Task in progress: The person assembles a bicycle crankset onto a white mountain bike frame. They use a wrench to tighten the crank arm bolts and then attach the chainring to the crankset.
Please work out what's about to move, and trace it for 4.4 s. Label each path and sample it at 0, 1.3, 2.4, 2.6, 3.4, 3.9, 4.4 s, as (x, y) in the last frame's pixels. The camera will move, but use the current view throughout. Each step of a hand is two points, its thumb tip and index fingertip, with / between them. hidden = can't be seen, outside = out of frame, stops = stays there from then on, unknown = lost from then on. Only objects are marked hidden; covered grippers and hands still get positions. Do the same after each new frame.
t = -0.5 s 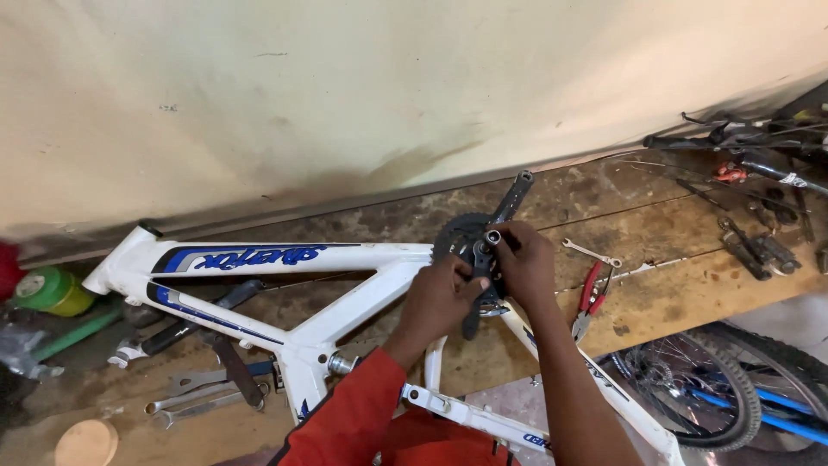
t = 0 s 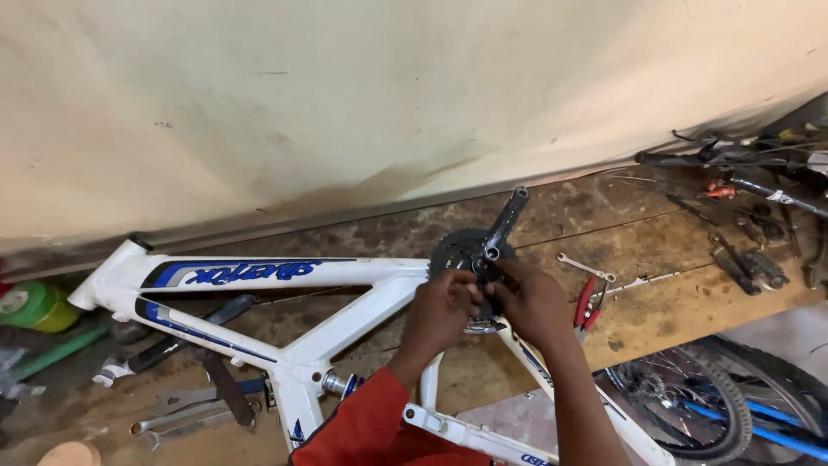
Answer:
black-handled socket wrench: (484, 285) (506, 231) (486, 222) (477, 224) (487, 293) (496, 282) (497, 281)
left hand: (469, 288)/(476, 280) (467, 228)/(474, 233) (486, 224)/(475, 210) (481, 221)/(474, 212) (486, 337)/(486, 319) (480, 278)/(479, 258) (481, 279)/(473, 268)
right hand: (490, 286)/(492, 267) (473, 270)/(486, 262) (479, 276)/(480, 260) (485, 280)/(491, 250) (473, 295)/(490, 269) (484, 286)/(492, 261) (488, 292)/(496, 259)

